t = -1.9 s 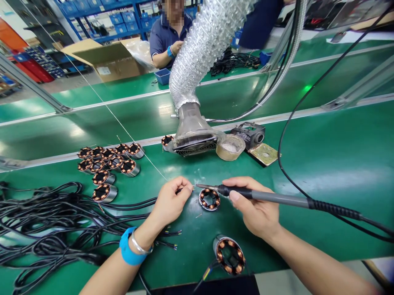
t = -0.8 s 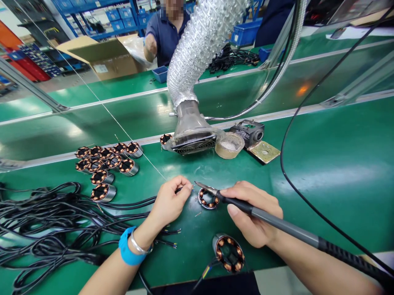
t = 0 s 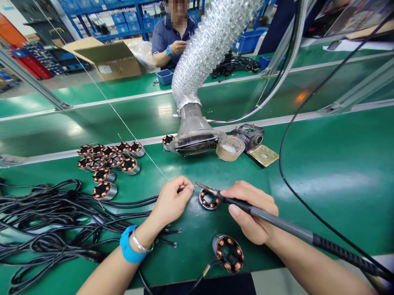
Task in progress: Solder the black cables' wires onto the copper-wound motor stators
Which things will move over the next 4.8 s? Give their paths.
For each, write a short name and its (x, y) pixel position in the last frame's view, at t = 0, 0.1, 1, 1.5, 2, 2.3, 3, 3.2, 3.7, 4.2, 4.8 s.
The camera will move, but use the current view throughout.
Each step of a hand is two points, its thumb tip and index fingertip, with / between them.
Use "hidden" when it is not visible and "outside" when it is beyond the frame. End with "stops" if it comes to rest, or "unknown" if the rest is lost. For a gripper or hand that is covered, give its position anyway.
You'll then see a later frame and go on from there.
soldering iron: (270, 218) (269, 218) (273, 219) (271, 219) (221, 204) (220, 207) (220, 206) (225, 204) (223, 205) (277, 196) (274, 199)
thin solder wire: (116, 112) (115, 113) (118, 114) (118, 114) (115, 113) (117, 111) (116, 113) (115, 111) (108, 111) (107, 109) (109, 112)
left hand: (193, 186)/(190, 193) (193, 185)/(190, 193) (193, 185)/(191, 193) (193, 185)/(192, 192) (195, 188)/(190, 199) (196, 190)/(191, 201) (199, 191)/(191, 199) (196, 191)/(189, 198) (192, 191)/(189, 199) (192, 194)/(190, 202) (193, 194)/(192, 203)
right hand: (232, 206)/(222, 196) (231, 206)/(221, 197) (236, 205)/(225, 194) (235, 204)/(226, 191) (207, 192)/(196, 190) (204, 194)/(192, 193) (205, 193)/(194, 194) (202, 197)/(198, 190) (206, 192)/(200, 190) (237, 193)/(229, 186) (235, 198)/(227, 193)

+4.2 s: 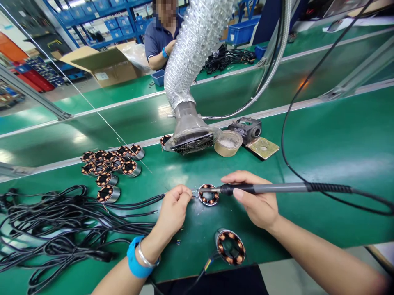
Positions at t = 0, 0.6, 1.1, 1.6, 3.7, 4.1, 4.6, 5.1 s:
soldering iron: (271, 188) (268, 191) (271, 213) (274, 213) (215, 203) (220, 204) (219, 211) (272, 195)
thin solder wire: (102, 116) (103, 119) (103, 119) (104, 120) hidden (95, 108) (96, 107) (99, 110)
right hand: (233, 188)/(224, 181) (231, 193)/(223, 188) (235, 207)/(222, 202) (237, 205)/(224, 200) (194, 205)/(194, 192) (202, 194)/(197, 189) (204, 195)/(194, 191) (232, 194)/(223, 188)

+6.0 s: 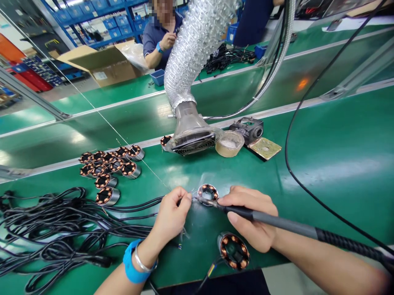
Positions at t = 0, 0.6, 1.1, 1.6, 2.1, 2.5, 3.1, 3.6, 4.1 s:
soldering iron: (271, 220) (276, 240) (274, 239) (272, 241) (277, 239) (282, 233) (284, 200) (225, 213) (225, 216)
left hand: (191, 193)/(185, 205) (190, 194)/(185, 206) (190, 193)/(185, 205) (191, 194)/(186, 206) (190, 193)/(185, 205) (190, 193)/(186, 205) (190, 193)/(187, 205) (189, 194)/(187, 202) (195, 198)/(199, 203)
right hand: (232, 212)/(219, 207) (236, 223)/(221, 215) (234, 224)/(219, 216) (233, 225)/(218, 217) (236, 223)/(221, 213) (241, 214)/(228, 205) (249, 170)/(251, 156) (207, 194)/(203, 198) (206, 199)/(202, 202)

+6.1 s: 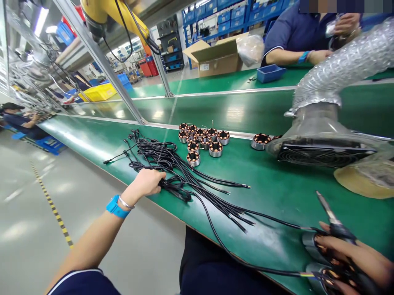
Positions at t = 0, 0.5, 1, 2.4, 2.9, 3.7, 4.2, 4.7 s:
soldering iron: hidden hidden hidden (253, 93) (299, 116) outside outside (372, 246)
copper-wound stator: (261, 142) (261, 142) (261, 142) (261, 142) (261, 142) (263, 137) (234, 153) (316, 211)
copper-wound stator: hidden (276, 141) (276, 141) (276, 141) (276, 141) (259, 144) (249, 145) (285, 183)
black cable: (172, 184) (164, 187) (131, 126) (194, 101) stops
black cable: (174, 189) (167, 194) (134, 133) (193, 105) (189, 103) stops
thin solder wire: (175, 102) (168, 101) (204, 54) hidden hidden (284, 96) (270, 98) (269, 94)
left hand: (157, 187)/(163, 180) (147, 191)/(149, 187) (115, 138)/(112, 133) (173, 119)/(170, 117) (181, 126)/(181, 123) (265, 135)/(272, 138) (239, 147)/(241, 148) (266, 182)/(273, 184)

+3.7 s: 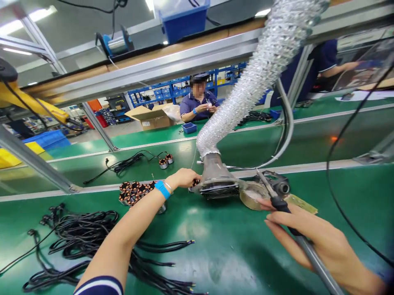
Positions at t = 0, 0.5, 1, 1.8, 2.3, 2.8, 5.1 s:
soldering iron: (299, 238) (340, 260) (270, 279) outside outside (256, 281) hidden
copper-wound stator: (195, 183) (176, 206) (235, 254) (241, 273) (236, 277) (238, 278) hidden
copper-wound stator: (193, 191) (186, 194) (217, 227) stops
black cable: hidden hidden hidden hidden hidden (133, 263) (137, 275)
thin solder wire: (195, 152) (187, 154) (179, 158) (174, 162) (171, 164) (166, 162) (148, 159)
left hand: (194, 182)/(200, 183) (178, 199)/(181, 199) (202, 236)/(208, 233) (209, 255)/(216, 263) (213, 252)/(213, 258) (221, 253)/(221, 264) (145, 279)/(143, 277)
right hand: (272, 219)/(268, 217) (297, 231)/(298, 231) (241, 266)/(244, 251) (251, 289)/(255, 282) outside/(240, 275) (241, 292)/(238, 272) unknown

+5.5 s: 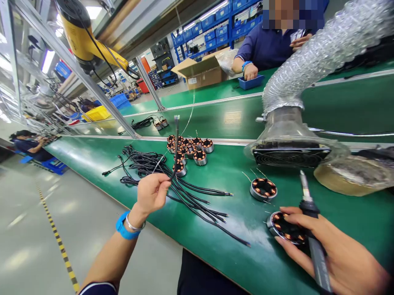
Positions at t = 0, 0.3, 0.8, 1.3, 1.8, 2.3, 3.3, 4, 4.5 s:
soldering iron: hidden (317, 252) (326, 253) (378, 258) (365, 268) (333, 251) (335, 249) (324, 247) outside
copper-wound stator: hidden (287, 228) (297, 231) (304, 227) (313, 232) hidden hidden hidden (311, 217)
black cable: (167, 180) (202, 205) (209, 219) (235, 209) (227, 201) (220, 200) (211, 197) (211, 194) (211, 190)
thin solder wire: (193, 107) (222, 110) (208, 118) (225, 102) (248, 96) (239, 92) (200, 114) (209, 104) (208, 104)
left hand: (169, 183)/(171, 183) (213, 202)/(211, 203) (215, 221)/(214, 224) (236, 212)/(235, 218) (283, 211)/(286, 224) (282, 210)/(272, 211) (279, 226)/(281, 230) (281, 214)/(273, 222) (271, 197)/(269, 204)

